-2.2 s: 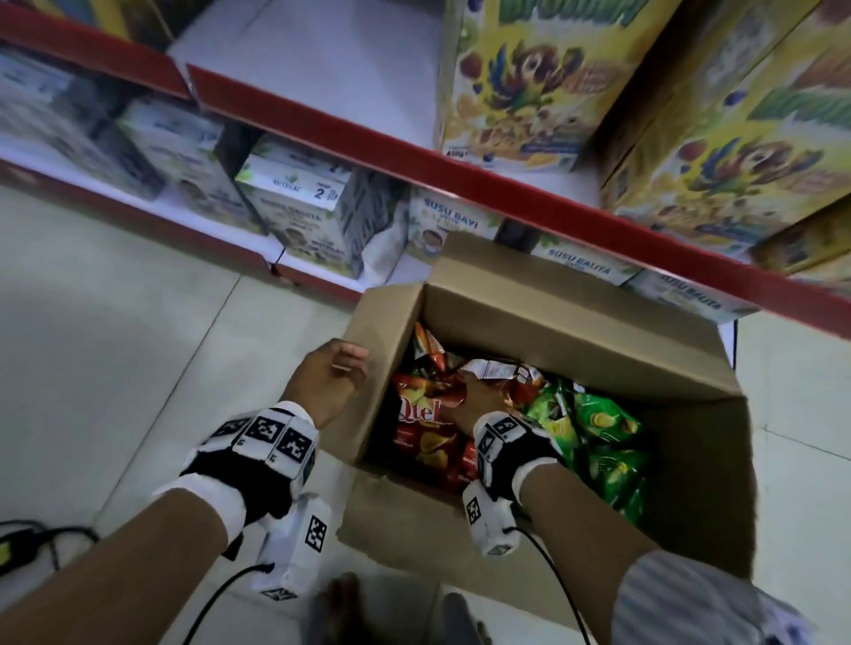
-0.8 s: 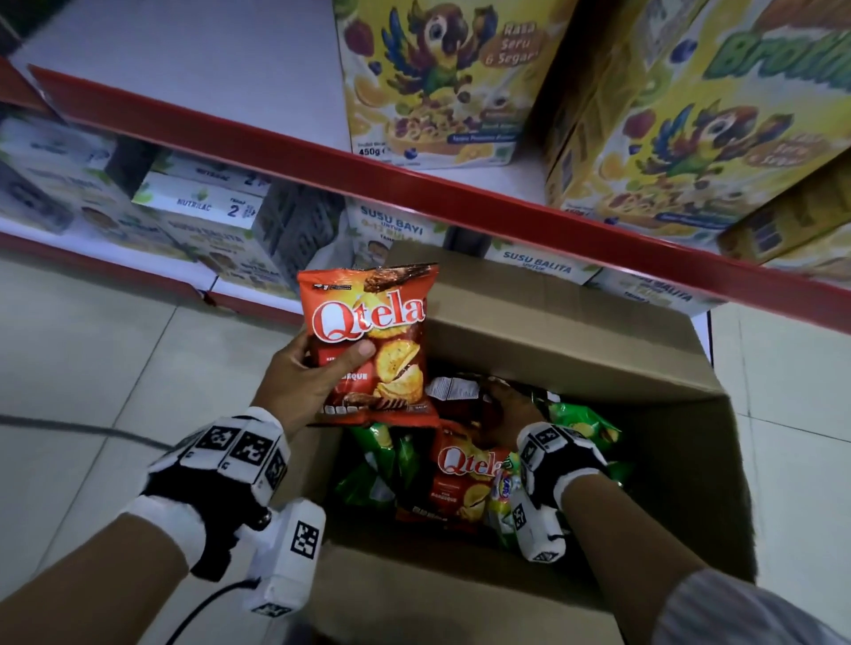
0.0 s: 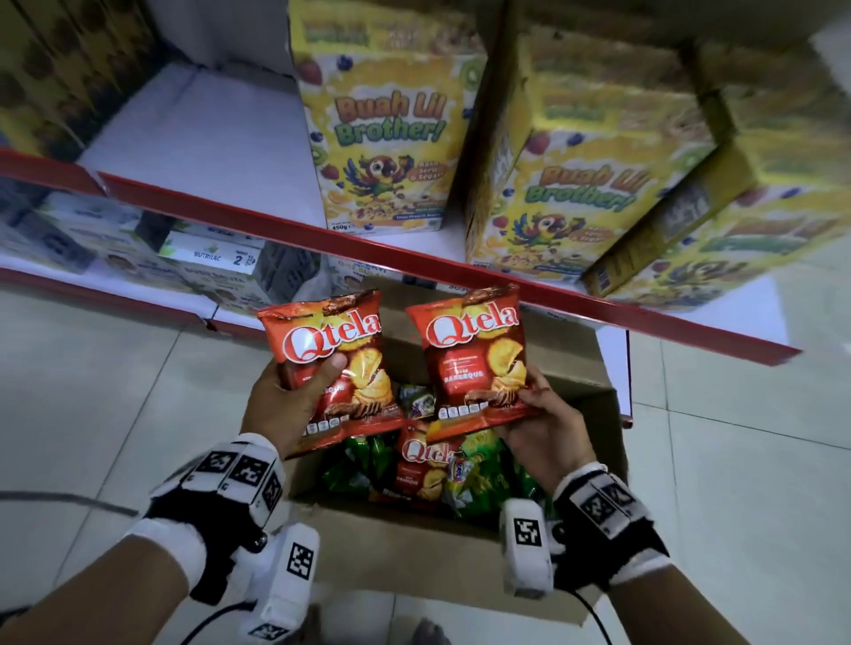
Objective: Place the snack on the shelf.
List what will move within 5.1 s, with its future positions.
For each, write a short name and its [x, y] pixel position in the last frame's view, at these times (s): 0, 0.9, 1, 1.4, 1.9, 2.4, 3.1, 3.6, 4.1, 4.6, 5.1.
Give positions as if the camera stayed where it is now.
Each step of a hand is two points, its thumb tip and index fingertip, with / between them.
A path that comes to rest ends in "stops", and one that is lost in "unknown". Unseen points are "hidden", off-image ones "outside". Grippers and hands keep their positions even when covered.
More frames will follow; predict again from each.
red Qtela chip bag: [330, 370] [304, 370] [283, 361] [270, 348] [261, 357] [230, 88] hidden hidden hidden hidden hidden
red Qtela chip bag: [472, 359] [370, 373] [352, 368] [333, 357] [330, 367] [416, 199] hidden hidden hidden hidden hidden
red Qtela chip bag: [428, 465] [428, 465] [428, 465] [419, 461] [419, 446] [613, 339] hidden hidden hidden hidden hidden
left hand: [341, 354]/[327, 344] [366, 379]/[340, 342] [338, 367]/[310, 338] [316, 360]/[302, 329] [308, 373]/[294, 341] [382, 160]/[329, 126] unknown
right hand: [518, 393]/[504, 362] [419, 382]/[411, 369] [428, 380]/[429, 382] [427, 458]/[431, 418] [425, 448]/[433, 411] [661, 388]/[650, 306] unknown

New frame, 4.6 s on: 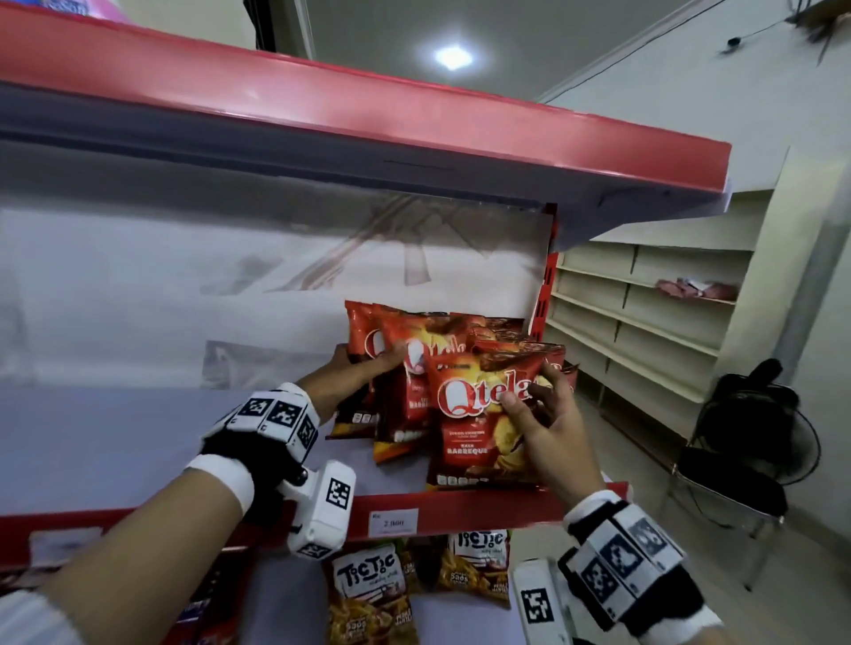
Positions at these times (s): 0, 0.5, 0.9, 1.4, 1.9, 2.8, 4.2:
red Qtela chip bag: [364, 366] [379, 380] [390, 386] [395, 388] [395, 394] [395, 394] hidden
red Qtela chip bag: [410, 386] [435, 414] [435, 414] [435, 414] [435, 414] [435, 414] hidden
red Qtela chip bag: [484, 418] [488, 419] [505, 421] [515, 424] [509, 421] [509, 421] hidden
left hand: [408, 342]/[392, 342] [395, 351]/[365, 357] [421, 376]/[397, 361] [394, 402]/[360, 369] [342, 403]/[351, 398] outside outside
right hand: [506, 392]/[534, 358] [513, 394]/[532, 367] [532, 406]/[555, 384] [544, 414]/[571, 388] [550, 450]/[555, 411] outside outside

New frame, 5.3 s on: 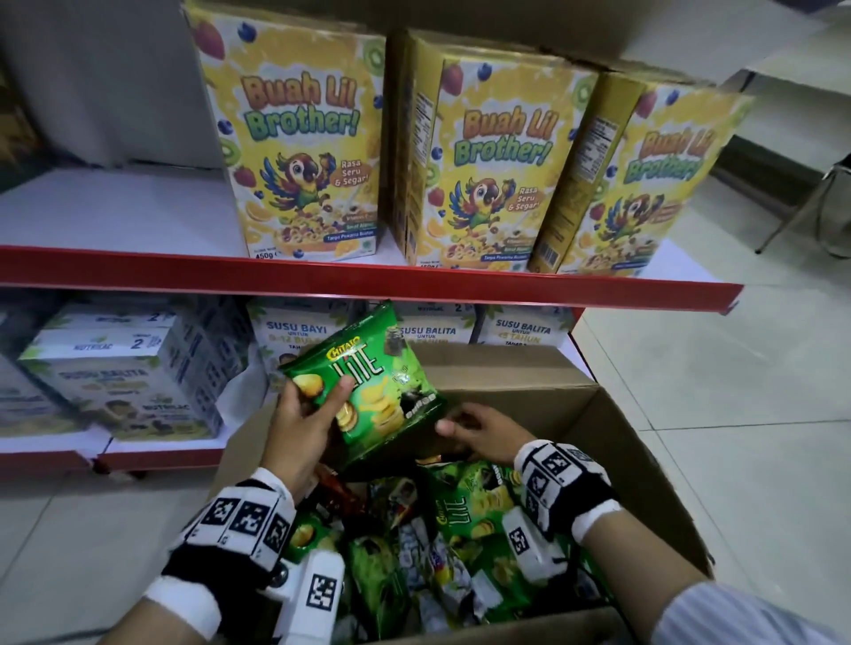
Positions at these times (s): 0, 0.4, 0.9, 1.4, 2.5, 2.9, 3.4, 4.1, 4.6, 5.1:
green Chitato Lite chip bag: [364, 386] [336, 391] [301, 374] [332, 369] [133, 401] [143, 369] [220, 340] [279, 325] [289, 324] [266, 245]
green Chitato Lite chip bag: [472, 508] [458, 506] [451, 400] [406, 402] [215, 435] [235, 397] [292, 385] [326, 387] [344, 386] [321, 295]
green Chitato Lite chip bag: [311, 537] [311, 537] [311, 537] [311, 537] [328, 534] [385, 440] [447, 366] [431, 382] [454, 370] [444, 289]
left hand: [350, 379]/[335, 365] [309, 377]/[308, 370] [263, 354]/[260, 349] [334, 370]/[326, 346] [208, 422]/[195, 390] [218, 395]/[207, 368] [284, 376]/[250, 336] [345, 373]/[304, 328] [354, 372]/[324, 335] [346, 306]/[310, 283]
right hand: [434, 425]/[442, 420] [471, 499]/[460, 458] [478, 409]/[470, 382] [436, 416]/[436, 386] [321, 539]/[327, 494] [410, 423]/[392, 418] [450, 357]/[452, 340] [435, 382]/[446, 345] [462, 369]/[459, 341] [453, 291]/[455, 265]

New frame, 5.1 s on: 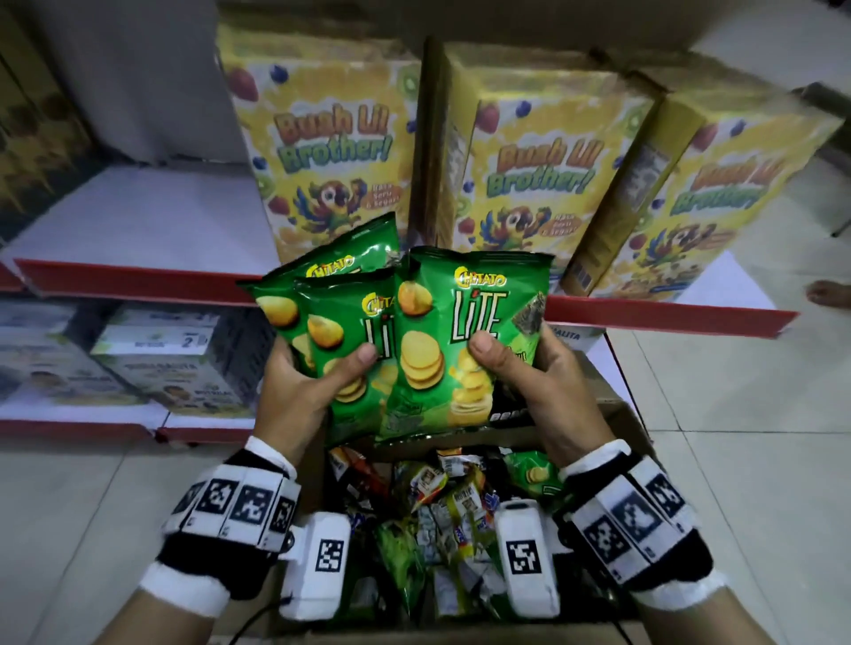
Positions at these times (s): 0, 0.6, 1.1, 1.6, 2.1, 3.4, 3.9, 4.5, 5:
green Chitato Lite chip bag: [348, 352] [174, 61] hidden hidden hidden outside outside outside outside

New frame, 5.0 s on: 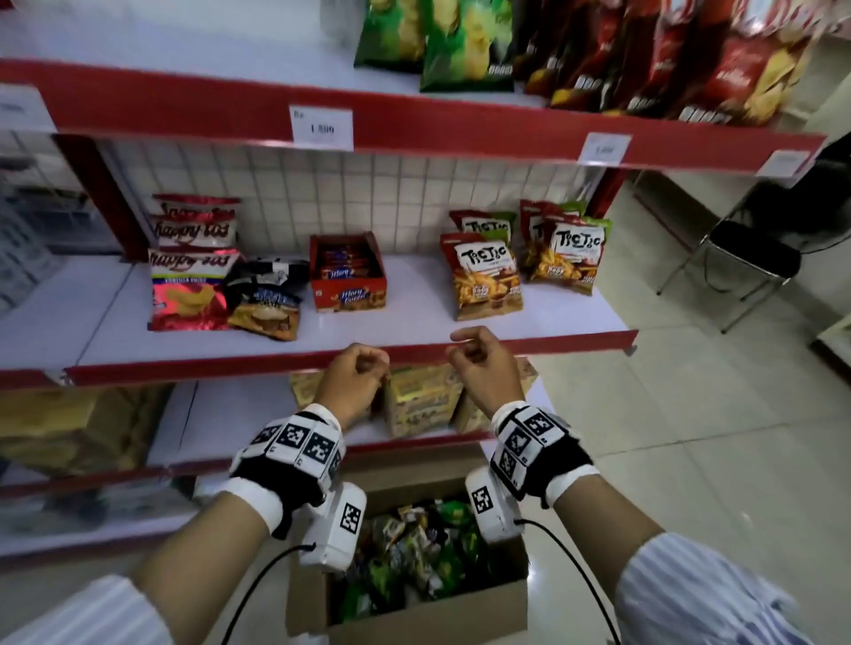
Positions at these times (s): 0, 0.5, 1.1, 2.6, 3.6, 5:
green Chitato Lite chip bag: hidden [442, 515] hidden [369, 510] [333, 521] [298, 529]
green Chitato Lite chip bag: hidden [382, 582] [382, 582] [382, 582] [373, 567] [325, 529]
left hand: [383, 360]/[386, 359] [346, 476]/[353, 472] [377, 488]/[380, 489] [365, 518]/[361, 497] [329, 495]/[326, 482] [311, 513]/[309, 498]
right hand: [449, 350]/[450, 341] [427, 475]/[422, 468] [442, 517]/[445, 502] [394, 497]/[400, 491] [378, 553]/[379, 542] [361, 600]/[348, 586]

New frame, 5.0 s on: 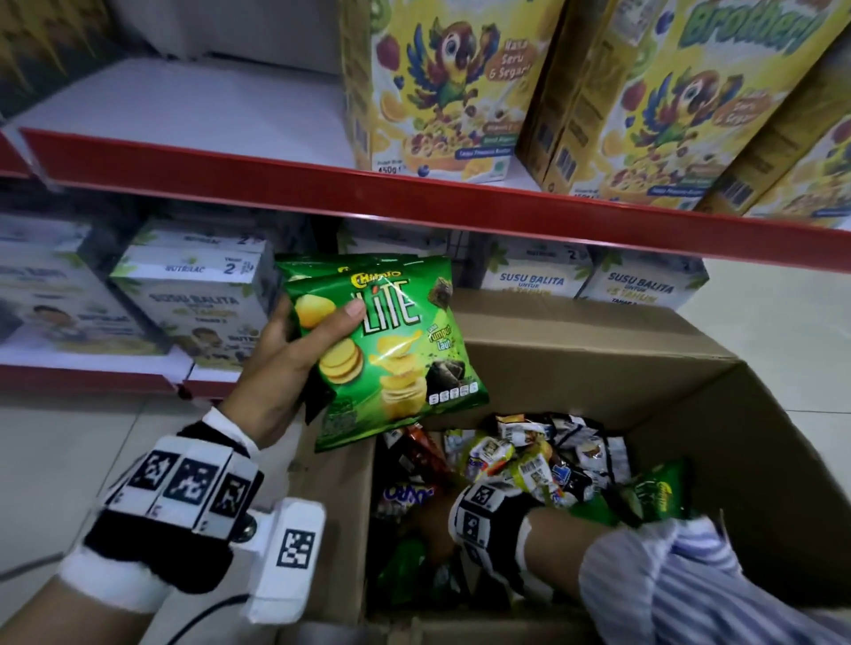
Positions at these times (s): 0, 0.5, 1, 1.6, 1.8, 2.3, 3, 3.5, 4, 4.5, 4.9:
green Chitato Lite chip bag: [312, 293] [302, 281] [301, 255] [403, 292] [412, 285] [398, 274] [386, 230] hidden hidden hidden hidden
green Chitato Lite chip bag: [388, 351] [380, 339] [395, 293] [471, 349] [482, 339] [460, 319] [461, 262] hidden hidden hidden hidden
green Chitato Lite chip bag: [403, 569] [440, 498] [581, 362] [624, 345] [622, 348] [594, 331] [630, 265] hidden hidden hidden hidden
left hand: [353, 313]/[351, 297] [354, 304]/[342, 287] [345, 262]/[350, 247] [456, 319]/[422, 284] [464, 326]/[429, 283] [452, 314]/[417, 278] [447, 267]/[417, 264] unknown
right hand: [424, 563]/[399, 531] [439, 496]/[407, 452] [622, 371]/[610, 284] [685, 293]/[628, 301] [610, 369]/[594, 313] [585, 351]/[581, 324] [633, 306]/[625, 280] unknown

